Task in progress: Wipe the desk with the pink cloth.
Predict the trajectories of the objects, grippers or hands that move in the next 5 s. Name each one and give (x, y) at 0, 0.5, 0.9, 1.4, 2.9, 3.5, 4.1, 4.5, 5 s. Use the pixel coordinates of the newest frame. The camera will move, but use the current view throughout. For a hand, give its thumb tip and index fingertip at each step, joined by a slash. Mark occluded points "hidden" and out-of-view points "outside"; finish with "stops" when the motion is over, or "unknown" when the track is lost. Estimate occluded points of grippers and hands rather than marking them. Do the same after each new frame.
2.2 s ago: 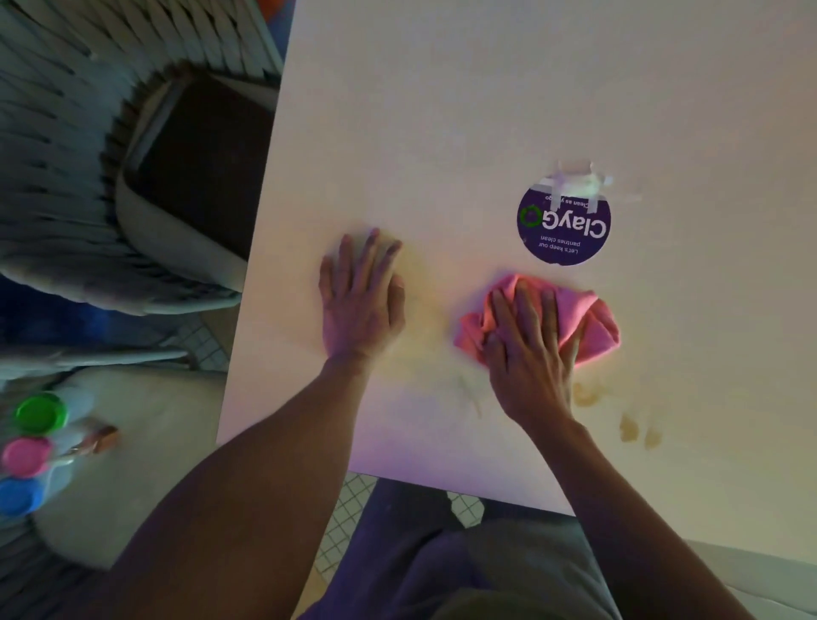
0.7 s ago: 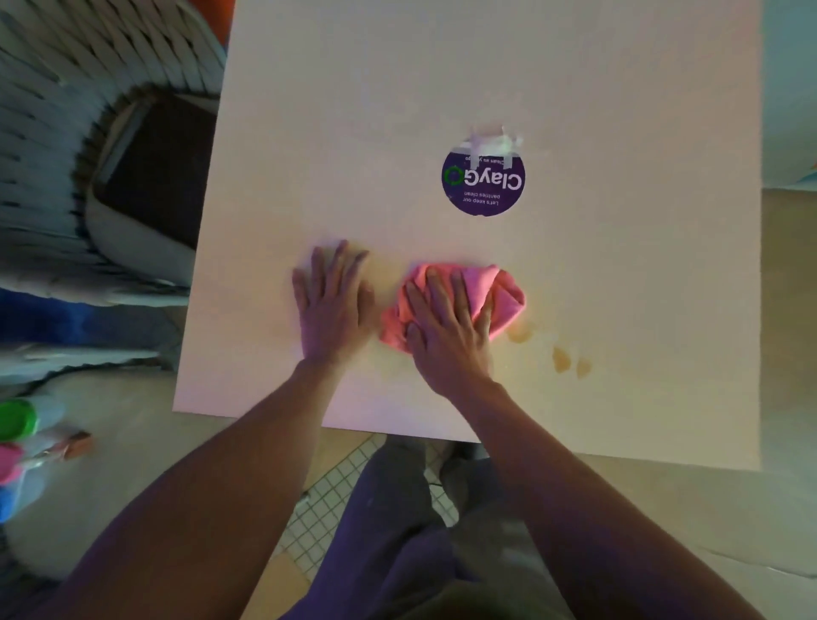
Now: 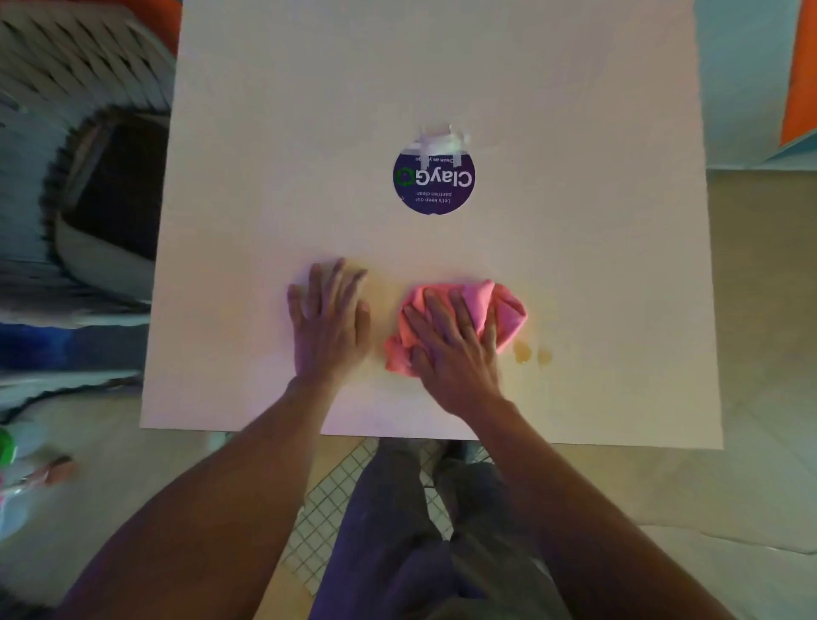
pink cloth: (457, 325) (491, 340) (529, 333) (550, 343) (486, 390) (470, 392) (387, 365) (401, 306) (321, 313)
left hand: (356, 306)/(355, 275) (382, 309)/(374, 278) (381, 308)/(373, 275) (380, 307)/(372, 276) (383, 311)/(379, 281) (378, 323)/(367, 279) (265, 341)/(246, 309) (267, 340)/(248, 307) (269, 346)/(249, 309)
right hand: (418, 345)/(414, 307) (452, 357)/(452, 318) (491, 344)/(495, 307) (511, 349)/(521, 313) (448, 407)/(452, 365) (429, 403)/(439, 360) (348, 372)/(358, 332) (366, 304)/(380, 268) (288, 333)/(287, 296)

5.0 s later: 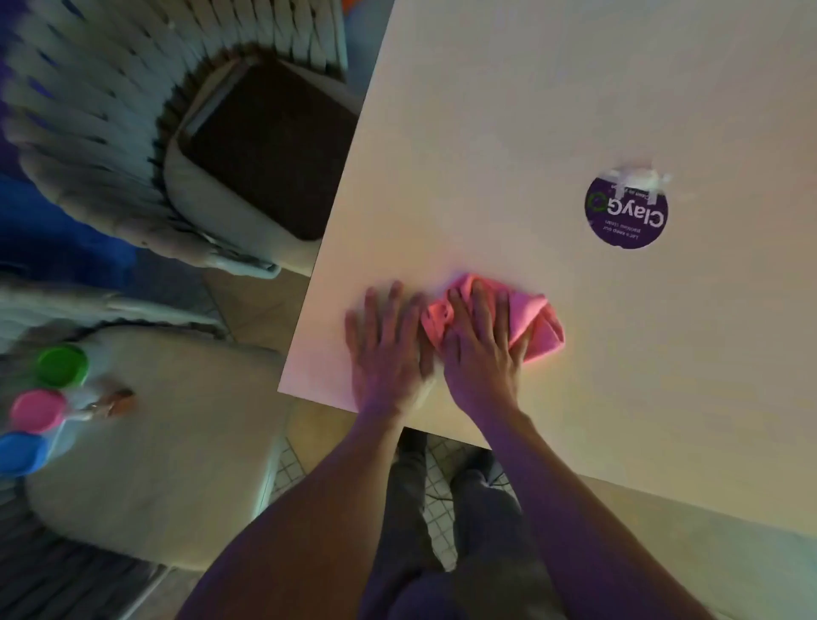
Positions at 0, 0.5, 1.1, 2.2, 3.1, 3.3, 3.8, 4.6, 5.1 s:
pink cloth: (494, 318) (528, 330) (506, 333) (514, 377) (419, 352) (372, 318) (312, 251) (223, 131) (245, 101)
left hand: (425, 338)/(410, 296) (415, 333)/(409, 299) (567, 371)/(555, 331) (514, 380)/(496, 338) (382, 346)/(382, 333) (318, 311)/(324, 302) (248, 238)/(253, 230) (118, 77)/(120, 63) (165, 53)/(166, 45)
right hand: (453, 331)/(457, 293) (498, 347)/(500, 304) (599, 406)/(632, 359) (592, 370)/(592, 339) (416, 328)/(431, 335) (385, 297)/(383, 293) (319, 211)/(316, 197) (189, 65)/(182, 41) (223, 37)/(223, 24)

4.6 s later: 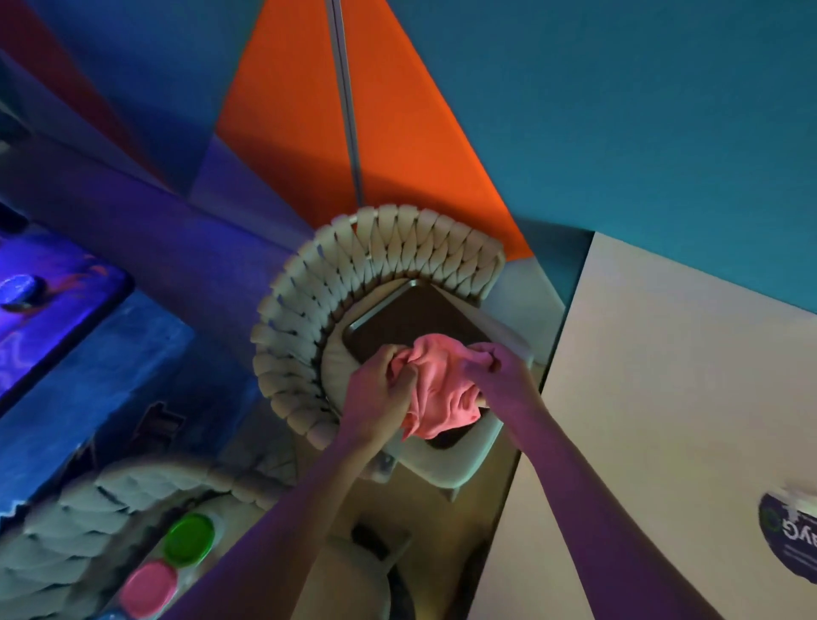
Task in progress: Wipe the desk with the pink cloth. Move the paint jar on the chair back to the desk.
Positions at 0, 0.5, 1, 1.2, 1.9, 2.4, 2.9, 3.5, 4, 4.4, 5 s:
pink cloth: (440, 385) (437, 338) (446, 369) (450, 377) (441, 373) stops
paint jar set with blue, pink and green lids: (152, 587) (152, 587) (152, 587) (152, 587) (152, 587) (152, 587) (152, 587) (152, 587) (152, 587) (154, 575) (127, 571)
left hand: (410, 366)/(412, 354) (411, 321)/(414, 316) (428, 353)/(429, 352) (431, 363)/(431, 362) (420, 377)/(409, 358) (388, 387)/(372, 361) (261, 500)/(237, 470) outside outside outside outside
right hand: (461, 365)/(464, 352) (453, 315)/(456, 308) (457, 347)/(458, 349) (459, 356)/(461, 355) (445, 377)/(455, 357) (404, 402)/(410, 374) (306, 502)/(303, 470) (245, 609)/(240, 581) (182, 576)/(188, 540) (190, 549)/(194, 516) (164, 532)/(189, 504)

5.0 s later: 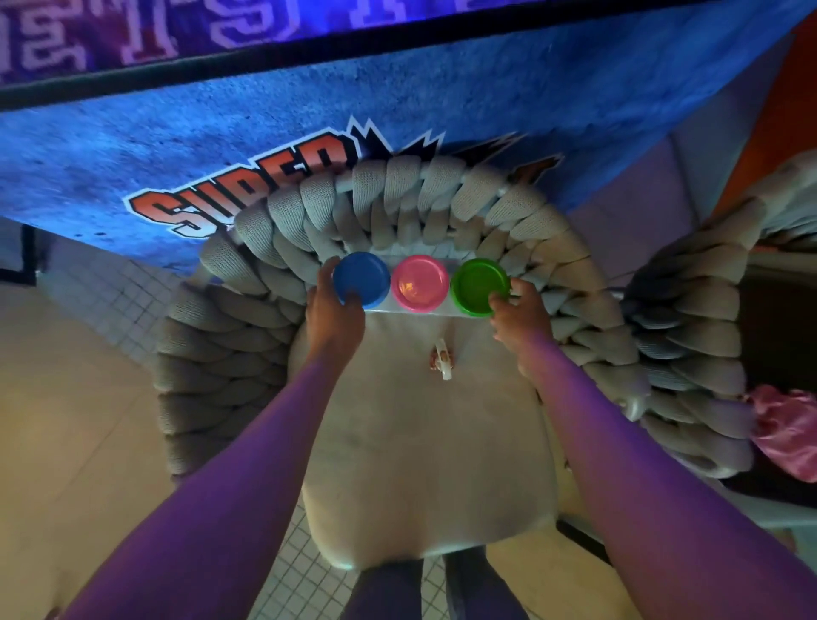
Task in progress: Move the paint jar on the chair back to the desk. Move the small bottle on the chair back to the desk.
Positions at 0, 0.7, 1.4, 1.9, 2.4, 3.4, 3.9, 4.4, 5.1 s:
paint jar set with blue, pink and green lids: (420, 285) (631, 373) outside hidden hidden outside outside outside outside
left hand: (350, 294)/(339, 262) (519, 377)/(483, 296) unknown
right hand: (488, 293)/(501, 285) (788, 458)/(812, 420) unknown

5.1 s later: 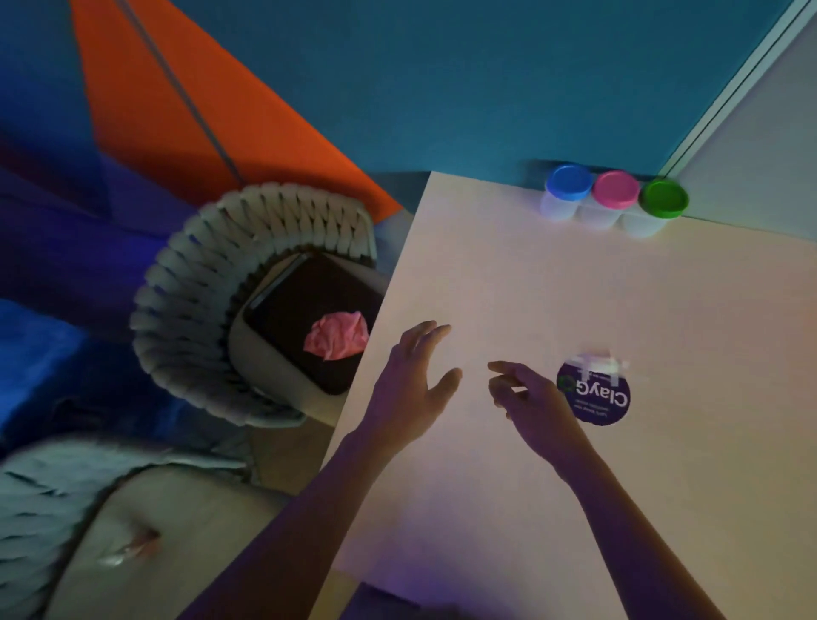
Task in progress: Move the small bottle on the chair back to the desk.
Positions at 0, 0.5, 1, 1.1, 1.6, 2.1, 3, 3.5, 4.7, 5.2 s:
small spray bottle: (133, 550) (133, 550) (133, 550) (133, 550) (133, 550) (133, 550) (118, 555) (69, 553) (485, 438) (540, 259)
left hand: (455, 368)/(445, 324) (362, 464)/(344, 422) (229, 592)/(202, 555) (205, 614)/(179, 580) outside (95, 612)/(92, 599) (122, 566)/(115, 556) (71, 576)/(68, 545) (473, 458)/(483, 426) (521, 278)/(537, 255)
right hand: (497, 387)/(487, 370) (389, 448)/(380, 432) (243, 555)/(237, 536) (214, 577)/(209, 556) (109, 612)/(117, 592) (120, 566)/(120, 557) (133, 556)/(121, 548) (58, 571)/(67, 547) (481, 463)/(482, 449) (536, 295)/(545, 273)

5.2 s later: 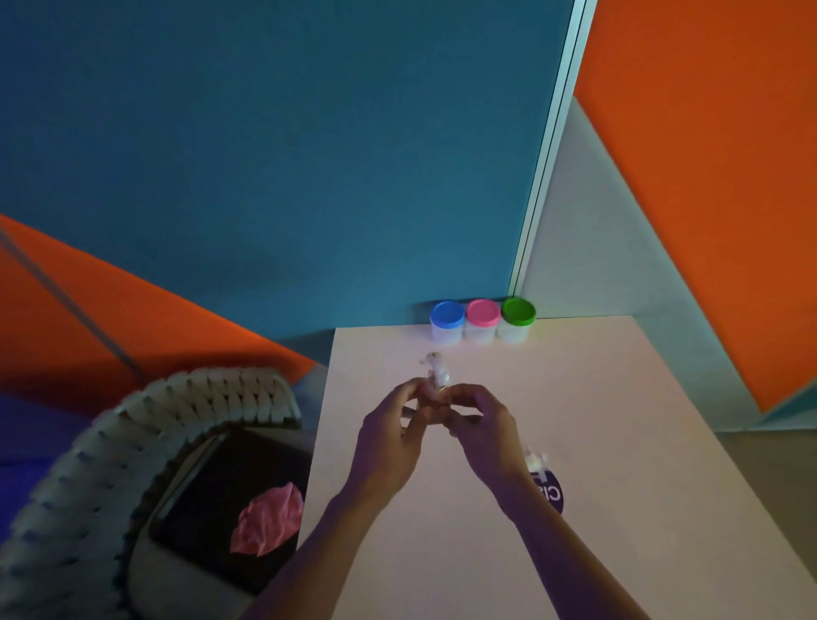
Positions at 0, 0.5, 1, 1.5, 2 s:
small spray bottle: (435, 386) (421, 312) (412, 308) (416, 317) (418, 318)
left hand: (425, 406)/(431, 384) (417, 324)/(418, 310) (408, 317)/(413, 306) (410, 323)/(414, 319) (413, 327)/(415, 317)
right hand: (442, 416)/(443, 397) (427, 336)/(424, 324) (419, 338)/(408, 317) (420, 343)/(411, 323) (421, 341)/(415, 324)

